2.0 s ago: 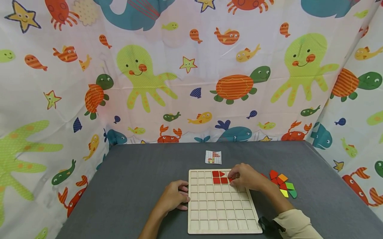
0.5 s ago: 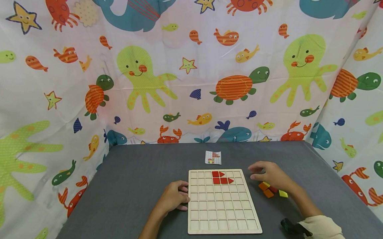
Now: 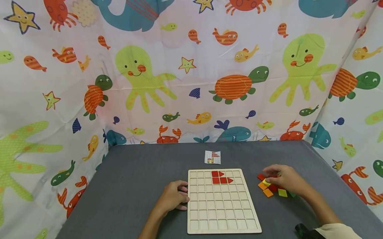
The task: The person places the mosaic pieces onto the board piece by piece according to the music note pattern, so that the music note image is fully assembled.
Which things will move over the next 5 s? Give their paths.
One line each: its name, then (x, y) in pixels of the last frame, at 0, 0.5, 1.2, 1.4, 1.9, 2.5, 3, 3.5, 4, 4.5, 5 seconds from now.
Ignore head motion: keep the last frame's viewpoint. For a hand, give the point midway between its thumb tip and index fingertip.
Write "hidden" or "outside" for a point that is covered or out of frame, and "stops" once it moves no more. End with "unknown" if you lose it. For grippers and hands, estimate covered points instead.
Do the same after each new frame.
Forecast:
red square tile: (273, 189) (273, 189) (274, 187) (274, 187) (271, 186) (252, 184) (234, 182) (225, 182) (219, 185) (217, 188) (217, 188)
right hand: (264, 176) (272, 183) (273, 186) (274, 187) (271, 186) (251, 184) (235, 181) (225, 180) (220, 184) (218, 188) (218, 187)

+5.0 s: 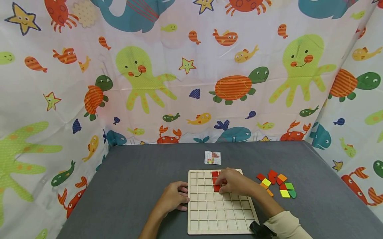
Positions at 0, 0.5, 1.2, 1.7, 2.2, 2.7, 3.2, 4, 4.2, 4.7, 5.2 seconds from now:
red square tile: (261, 177) (261, 177) hidden hidden (260, 177) (260, 177) (260, 178) (248, 180) (243, 180) (233, 181) (227, 184)
right hand: (218, 188) (224, 181) (243, 175) (253, 175) (256, 175) (258, 177) (261, 179) (247, 179) (243, 180) (234, 180) (227, 183)

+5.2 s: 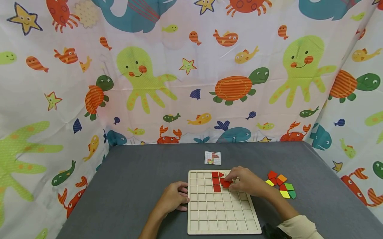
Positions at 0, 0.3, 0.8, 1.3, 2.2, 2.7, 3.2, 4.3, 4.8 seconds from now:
right hand: (227, 183) (226, 185) (226, 187) (226, 186) (248, 177) (264, 172) (271, 172) (273, 172) (271, 174)

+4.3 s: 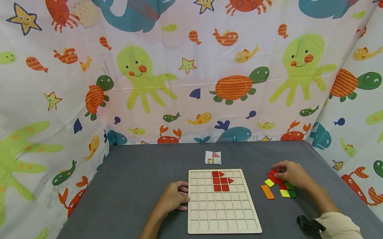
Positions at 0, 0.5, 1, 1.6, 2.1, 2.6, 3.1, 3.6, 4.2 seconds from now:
red square tile: (274, 173) (271, 174) (260, 178) (245, 183) (238, 185) (233, 187) stops
right hand: (274, 171) (271, 173) (259, 178) (245, 182) (237, 184) (232, 186) (233, 185) (234, 184) (246, 179)

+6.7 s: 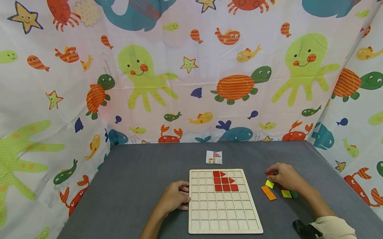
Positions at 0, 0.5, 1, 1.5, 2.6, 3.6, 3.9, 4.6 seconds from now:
red triangle tile: (269, 176) (264, 176) (250, 180) (244, 183) (241, 188) stops
right hand: (267, 176) (261, 177) (247, 182) (241, 185) (240, 186) (260, 174) (270, 172) (282, 173)

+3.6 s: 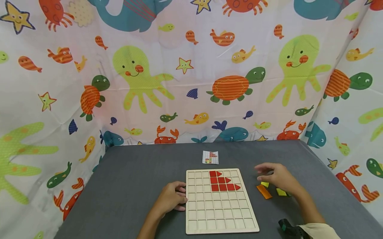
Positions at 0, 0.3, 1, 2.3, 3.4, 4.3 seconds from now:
orange square tile: (278, 176) (278, 176) (278, 176) (279, 175) (250, 170) (226, 186)
right hand: (256, 173) (265, 171) (277, 172) (278, 174) (250, 170) (226, 185)

